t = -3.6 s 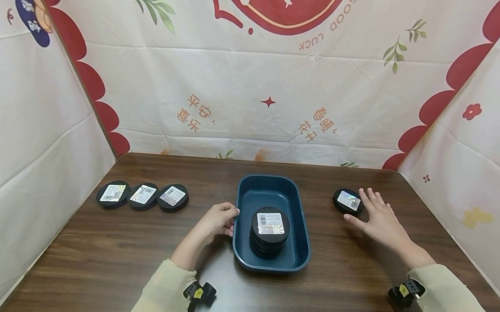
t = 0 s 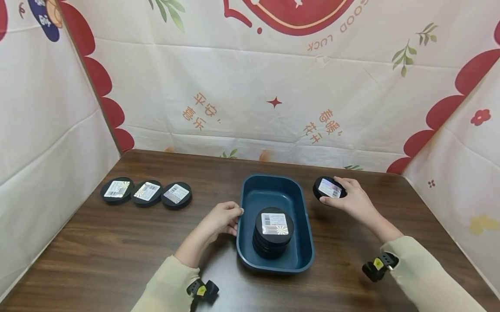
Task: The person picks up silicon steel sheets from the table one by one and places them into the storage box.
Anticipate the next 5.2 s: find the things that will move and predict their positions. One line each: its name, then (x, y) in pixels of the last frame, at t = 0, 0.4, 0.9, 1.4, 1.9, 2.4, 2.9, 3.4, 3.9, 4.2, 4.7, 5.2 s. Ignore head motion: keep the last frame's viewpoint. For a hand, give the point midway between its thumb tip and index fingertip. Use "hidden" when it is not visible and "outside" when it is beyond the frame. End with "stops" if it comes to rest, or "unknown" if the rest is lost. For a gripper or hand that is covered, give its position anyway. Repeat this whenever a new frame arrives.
black round silicon steel sheet with white label: (329, 189) (315, 183) (291, 180) (281, 185) (276, 192) (271, 196) (271, 202) stops
right hand: (336, 187) (320, 182) (297, 178) (288, 183) (283, 190) (280, 195) (281, 198) (279, 196) (278, 196) (277, 196) (283, 192) (312, 193)

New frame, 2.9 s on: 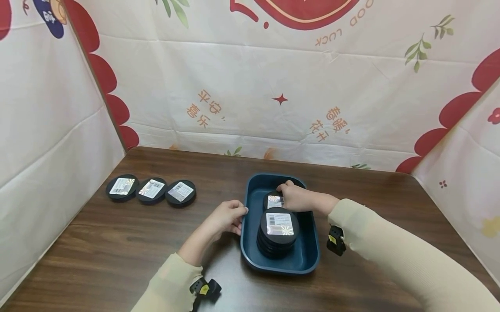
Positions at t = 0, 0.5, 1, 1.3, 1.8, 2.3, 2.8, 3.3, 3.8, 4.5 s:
right hand: (286, 197) (284, 196) (283, 196) (282, 195) (288, 191) (318, 193) (321, 227) stops

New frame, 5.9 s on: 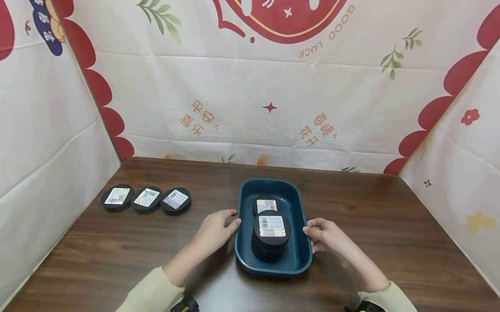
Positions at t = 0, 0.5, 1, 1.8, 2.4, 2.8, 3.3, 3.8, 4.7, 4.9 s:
left hand: (246, 214) (242, 216) (233, 218) (204, 209) (174, 200) (158, 199) (142, 201) (126, 201) (118, 197) (120, 197)

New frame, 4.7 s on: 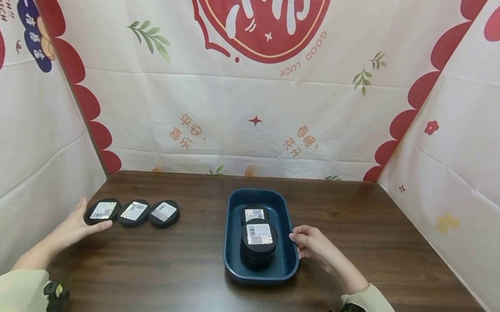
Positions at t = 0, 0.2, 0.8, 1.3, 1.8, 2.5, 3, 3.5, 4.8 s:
black round silicon steel sheet with white label: (102, 211) (104, 211) (104, 210) (103, 210) (102, 212) (91, 208) (105, 198) (124, 193) (162, 195)
left hand: (105, 209) (107, 209) (109, 210) (107, 210) (106, 215) (95, 211) (108, 201) (131, 194) (170, 196)

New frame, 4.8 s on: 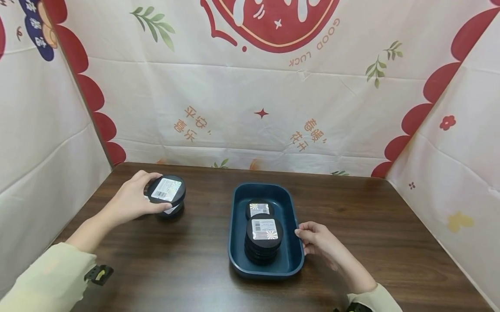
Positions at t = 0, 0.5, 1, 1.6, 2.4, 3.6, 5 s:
black round silicon steel sheet with white label: (166, 191) (189, 190) (211, 191) (236, 188) (252, 189) (262, 204) (262, 204)
left hand: (175, 190) (198, 190) (220, 192) (243, 188) (259, 188) (267, 202) (265, 201)

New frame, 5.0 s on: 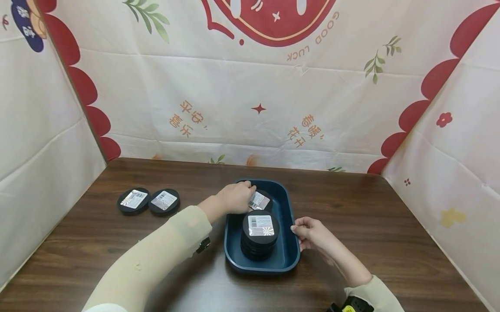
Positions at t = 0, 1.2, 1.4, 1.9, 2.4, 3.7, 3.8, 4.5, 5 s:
left hand: (262, 198) (260, 189) (255, 189) (241, 186) (224, 187) (177, 188) (173, 188) (149, 195) (145, 199)

